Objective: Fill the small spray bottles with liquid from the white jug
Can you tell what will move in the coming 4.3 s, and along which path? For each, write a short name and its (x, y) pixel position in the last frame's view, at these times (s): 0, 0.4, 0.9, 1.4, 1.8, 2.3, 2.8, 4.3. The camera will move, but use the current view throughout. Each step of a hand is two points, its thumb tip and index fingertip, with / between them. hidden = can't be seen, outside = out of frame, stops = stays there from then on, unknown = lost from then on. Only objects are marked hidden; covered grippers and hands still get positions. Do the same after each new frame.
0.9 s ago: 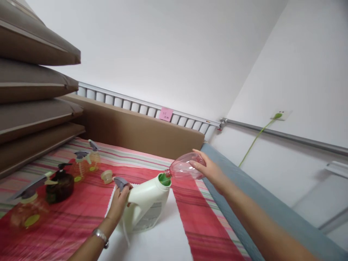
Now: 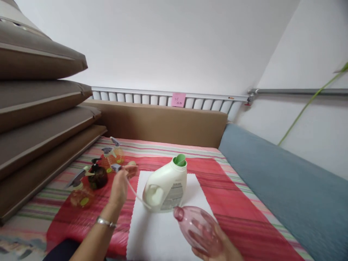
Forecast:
clear pink bottle: (197, 227) (173, 227) (164, 229) (165, 230) (152, 248) (150, 254) (150, 260) (147, 257)
grey and pink spray head: (117, 168) (96, 175) (121, 201) (95, 201) (109, 205) (111, 202) (117, 201) (113, 201)
left hand: (126, 167)/(135, 167) (105, 171)/(123, 168) (133, 201)/(147, 194) (105, 200)/(127, 192) (121, 208)/(137, 207) (123, 206)/(131, 203) (123, 210)/(134, 207) (121, 209)/(130, 206)
right hand: (211, 220)/(201, 210) (191, 218)/(184, 210) (185, 221)/(177, 210) (180, 239)/(181, 206) (171, 235)/(160, 222) (173, 234)/(152, 238) (175, 238)/(146, 251) (171, 242)/(143, 247)

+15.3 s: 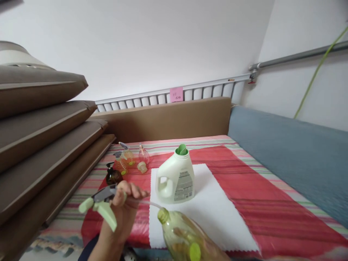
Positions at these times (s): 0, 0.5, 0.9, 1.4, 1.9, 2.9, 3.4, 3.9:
white detergent jug: (177, 177) (177, 177) (177, 177) (177, 177) (178, 175) (209, 194) (233, 200) (229, 201)
clear yellow-green bottle: (183, 236) (170, 228) (161, 223) (152, 217) (125, 219) (169, 192) (169, 195) (171, 196)
grey and green spray head: (102, 202) (144, 176) (143, 183) stops
left hand: (122, 188)/(127, 196) (146, 175)/(145, 179) (145, 187)/(141, 184) (151, 221)/(145, 199) (127, 220)/(118, 208) (174, 200)/(166, 183) (173, 203)/(168, 185) (174, 205)/(169, 186)

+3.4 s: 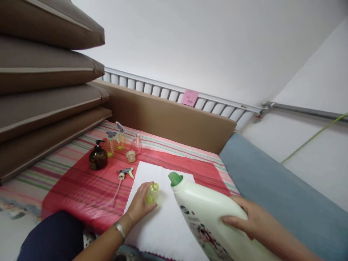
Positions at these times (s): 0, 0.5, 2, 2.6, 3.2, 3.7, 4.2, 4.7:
right hand: (222, 214)/(220, 208) (211, 210)/(210, 204) (203, 203)/(203, 194) (204, 203)/(203, 194) (202, 202)/(203, 193) stops

